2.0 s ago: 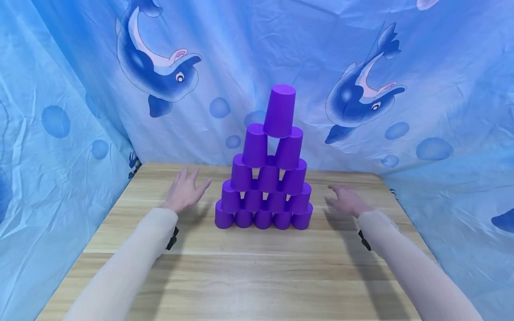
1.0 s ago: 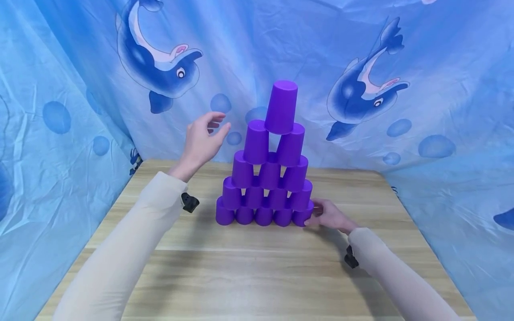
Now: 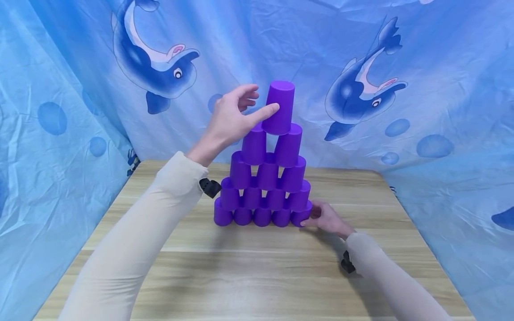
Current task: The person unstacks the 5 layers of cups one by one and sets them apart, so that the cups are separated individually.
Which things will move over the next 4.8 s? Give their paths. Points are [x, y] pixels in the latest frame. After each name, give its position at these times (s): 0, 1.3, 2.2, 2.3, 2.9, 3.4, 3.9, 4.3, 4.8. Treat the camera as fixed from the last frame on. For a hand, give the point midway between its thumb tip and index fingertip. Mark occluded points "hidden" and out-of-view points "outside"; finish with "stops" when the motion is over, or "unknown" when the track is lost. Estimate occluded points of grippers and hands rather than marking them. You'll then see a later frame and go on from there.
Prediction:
purple plastic cup: [279, 107] [279, 107] [251, 88] [242, 87] [197, 113] [168, 143] [150, 162] [138, 175] [131, 181]
left hand: [262, 94] [279, 109] [250, 89] [241, 88] [194, 113] [164, 144] [143, 162] [131, 176] [122, 182]

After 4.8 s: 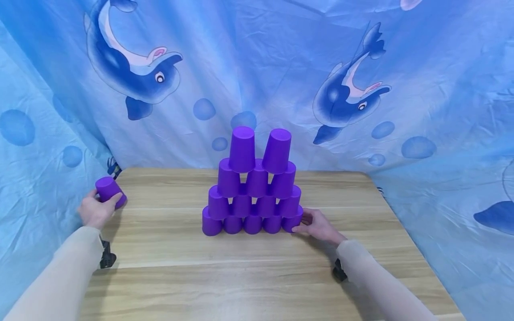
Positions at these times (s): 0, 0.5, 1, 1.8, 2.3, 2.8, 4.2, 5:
left hand: [101, 193] [100, 195] [95, 198] [89, 179] [122, 165] [161, 157] [232, 148] [237, 150]

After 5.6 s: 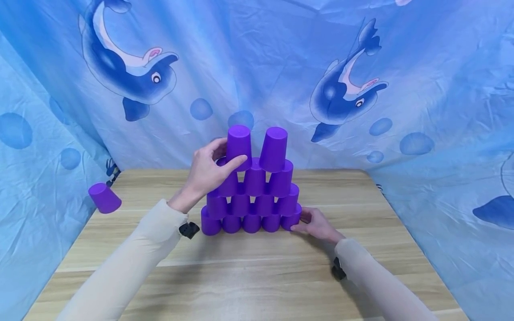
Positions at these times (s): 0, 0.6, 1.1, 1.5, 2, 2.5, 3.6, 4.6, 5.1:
purple plastic cup: [239, 148] [220, 138] [191, 140] [177, 152] [162, 173] [152, 183] [137, 197] [131, 196] [129, 196]
left hand: [235, 150] [216, 140] [187, 142] [171, 153] [156, 172] [144, 183] [128, 199] [121, 199] [119, 200]

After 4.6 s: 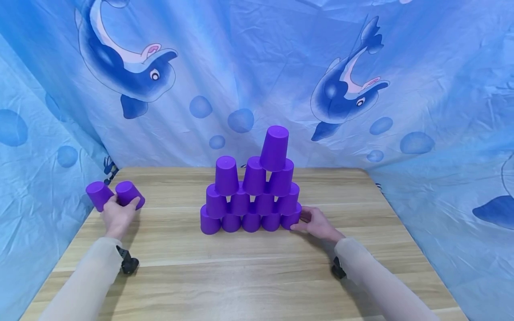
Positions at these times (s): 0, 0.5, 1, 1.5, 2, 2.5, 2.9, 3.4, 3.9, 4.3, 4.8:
left hand: [119, 198] [117, 199] [118, 196] [115, 182] [143, 158] [189, 143] [220, 138] [247, 142] [258, 141] [267, 139] [275, 143]

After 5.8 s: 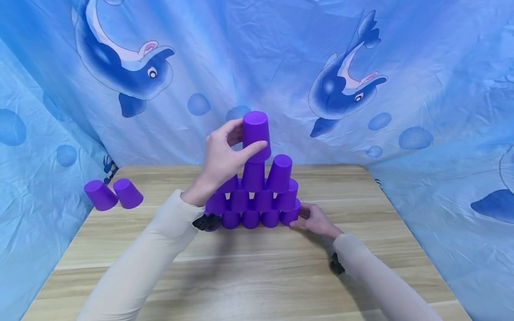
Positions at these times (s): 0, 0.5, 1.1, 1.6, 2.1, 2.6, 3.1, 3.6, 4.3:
purple plastic cup: [256, 136] [217, 124] [190, 137] [186, 160] [179, 177] [167, 187] [161, 192] [158, 191] [154, 190]
left hand: [253, 131] [213, 118] [184, 132] [179, 155] [170, 173] [158, 185] [152, 189] [149, 190] [145, 189]

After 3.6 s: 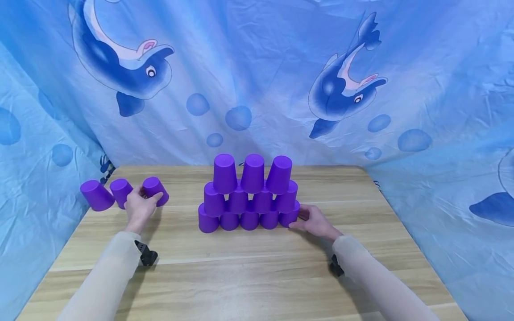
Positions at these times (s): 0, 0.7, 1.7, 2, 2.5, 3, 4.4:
left hand: [146, 190] [142, 189] [141, 186] [137, 174] [155, 164] [189, 164] [214, 172]

